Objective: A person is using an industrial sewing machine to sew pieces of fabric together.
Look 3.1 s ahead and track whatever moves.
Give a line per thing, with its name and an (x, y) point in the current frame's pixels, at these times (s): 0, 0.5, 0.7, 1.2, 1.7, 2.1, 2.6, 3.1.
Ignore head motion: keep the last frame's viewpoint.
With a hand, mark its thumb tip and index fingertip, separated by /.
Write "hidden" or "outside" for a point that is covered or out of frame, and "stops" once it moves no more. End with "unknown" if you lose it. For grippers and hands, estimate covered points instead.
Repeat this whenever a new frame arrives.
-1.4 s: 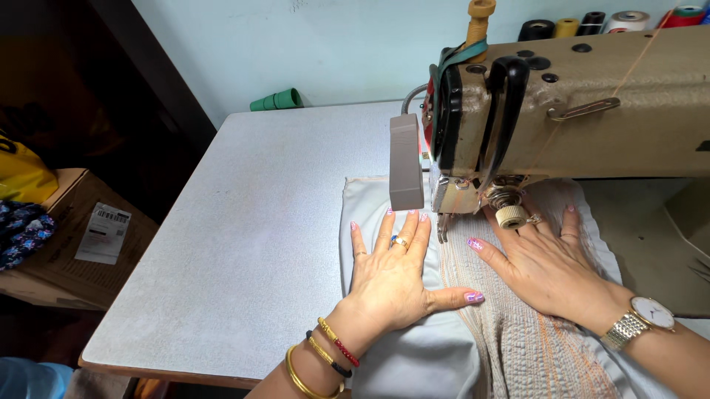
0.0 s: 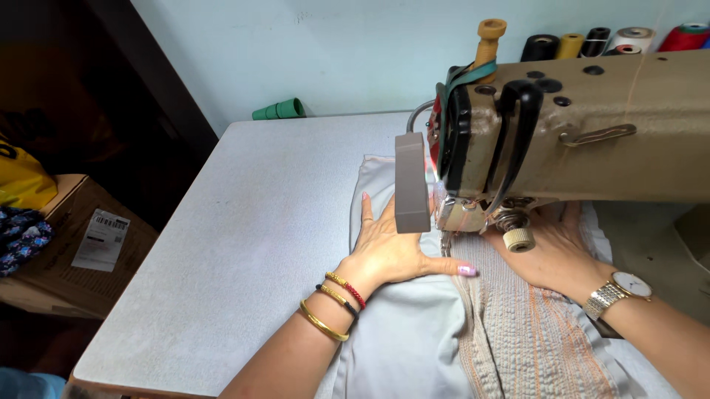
light grey garment with beige smocked panel: (472, 305) (470, 308) (488, 317) (475, 314) (474, 303) (474, 298) (474, 299) (473, 290)
left hand: (472, 273)/(443, 180) (406, 270)/(384, 186) (478, 311)/(458, 307) (479, 371)/(465, 310) (469, 346)/(463, 288) (450, 327)/(457, 286) (470, 382)/(465, 316) (439, 333)/(451, 288)
right hand: (480, 225)/(479, 185) (489, 241)/(514, 242) (496, 300)/(488, 251) (502, 309)/(490, 258) (501, 286)/(490, 234) (499, 273)/(489, 224) (508, 302)/(510, 244) (504, 270)/(503, 226)

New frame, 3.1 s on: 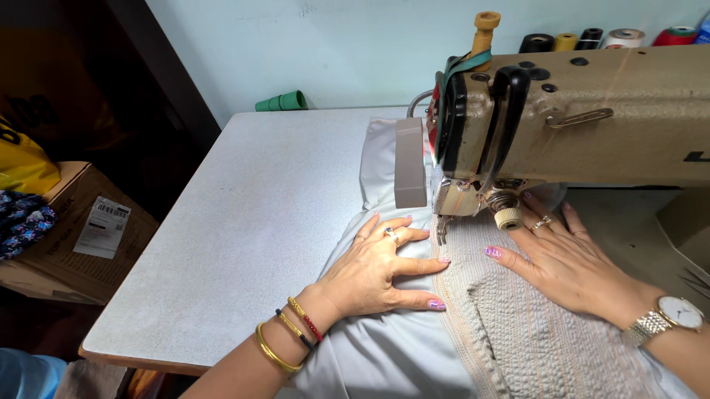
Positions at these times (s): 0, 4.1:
light grey garment with beige smocked panel: (466, 272) (446, 255)
left hand: (434, 307)/(446, 268) (396, 167)/(393, 166)
right hand: (496, 254)/(496, 214) outside/(690, 241)

